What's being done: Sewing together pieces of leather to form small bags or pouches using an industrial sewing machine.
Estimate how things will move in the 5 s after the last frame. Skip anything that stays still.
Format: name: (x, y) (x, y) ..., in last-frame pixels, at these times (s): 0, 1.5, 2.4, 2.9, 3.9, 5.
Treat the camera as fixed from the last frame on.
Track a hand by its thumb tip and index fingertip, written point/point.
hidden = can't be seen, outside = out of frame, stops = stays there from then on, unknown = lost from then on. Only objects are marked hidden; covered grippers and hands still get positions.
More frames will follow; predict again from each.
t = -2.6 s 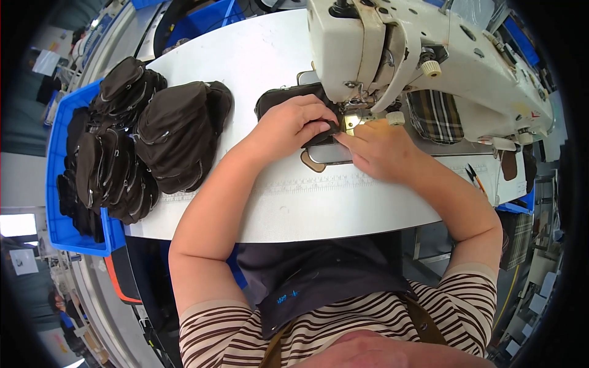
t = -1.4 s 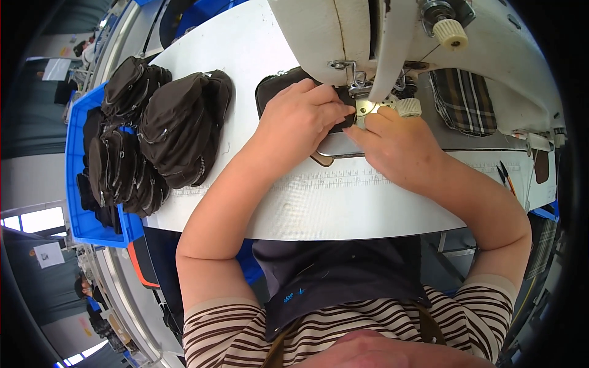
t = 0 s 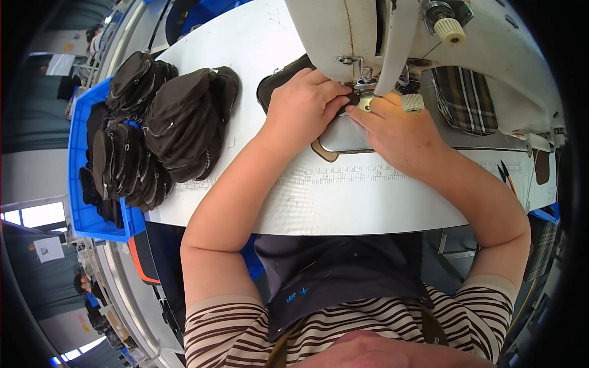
dark brown zippered pouch: (304, 92) (304, 100) (314, 106) (312, 110) (324, 131) (320, 120)
left hand: (339, 100)/(342, 91) (336, 103)/(343, 95) (340, 142)/(342, 112) (332, 132)/(347, 110) (341, 119)/(347, 103) (334, 142)/(344, 126)
right hand: (371, 132)/(354, 108) (371, 134)/(351, 118) (376, 134)/(357, 118) (373, 143)/(354, 128) (379, 140)/(369, 129) (380, 153)/(369, 143)

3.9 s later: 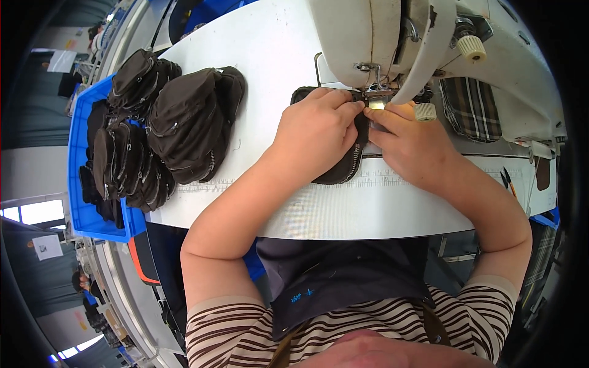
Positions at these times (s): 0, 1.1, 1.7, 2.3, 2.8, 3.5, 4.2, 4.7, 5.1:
dark brown zippered pouch: (331, 134) (327, 124) (329, 125) (328, 125) (328, 121) (328, 98) stops
left hand: (349, 124)/(355, 107) (342, 146)/(352, 130) (341, 140)/(354, 130) (343, 153)/(364, 136) (346, 153)/(364, 133) (345, 126)/(356, 101) (346, 138)/(357, 124) (344, 139)/(360, 126) (349, 132)/(363, 122)
right hand: (385, 145)/(377, 133) (386, 158)/(376, 147) (376, 180)/(369, 167) (380, 187)/(375, 167) (382, 188)/(373, 166) (381, 163)/(370, 144) (382, 170)/(369, 146) (380, 180)/(375, 168) (367, 165)/(371, 142)

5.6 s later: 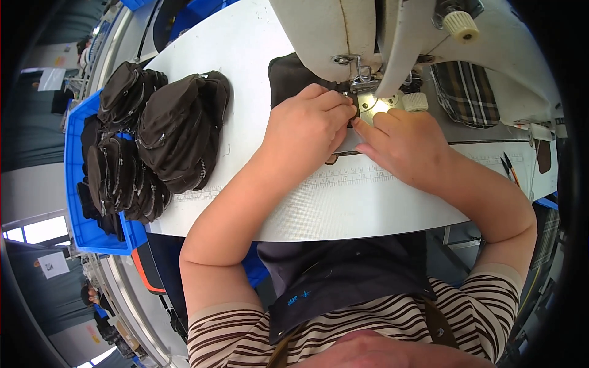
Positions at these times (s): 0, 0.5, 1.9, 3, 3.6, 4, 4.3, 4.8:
dark brown zippered pouch: (310, 89) (309, 88) (302, 81) (297, 88) (297, 92) (301, 101) (299, 105) (303, 107)
left hand: (340, 126)/(350, 111) (338, 123)/(348, 110) (337, 118)/(347, 105) (339, 118)/(347, 101) (344, 116)/(347, 99) (321, 111)/(328, 106) (337, 125)/(331, 114) (337, 112)/(340, 97)
right hand: (363, 155)/(365, 131) (359, 158)/(358, 127) (357, 151)/(354, 121) (360, 139)/(357, 117) (361, 133)/(359, 113) (362, 135)/(358, 111) (363, 133)/(360, 117) (369, 140)/(353, 125)

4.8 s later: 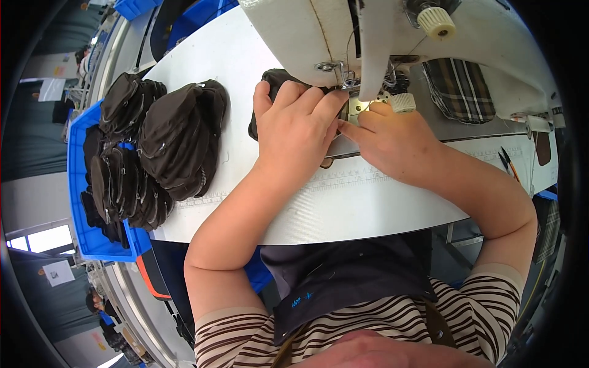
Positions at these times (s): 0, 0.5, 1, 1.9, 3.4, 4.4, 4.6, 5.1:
left hand: (331, 116)/(333, 101) (335, 128)/(343, 115) (339, 138)/(344, 127) (338, 142)/(347, 122) (318, 132)/(328, 115) (324, 123)/(335, 105) (329, 124)/(334, 113) (335, 140)/(341, 129)
right hand: (364, 141)/(347, 128) (368, 146)/(354, 132) (369, 154)/(355, 142) (376, 151)/(366, 141) (361, 152)/(344, 137) (364, 162)/(355, 154) (365, 165)/(357, 155) (369, 171)/(368, 162)

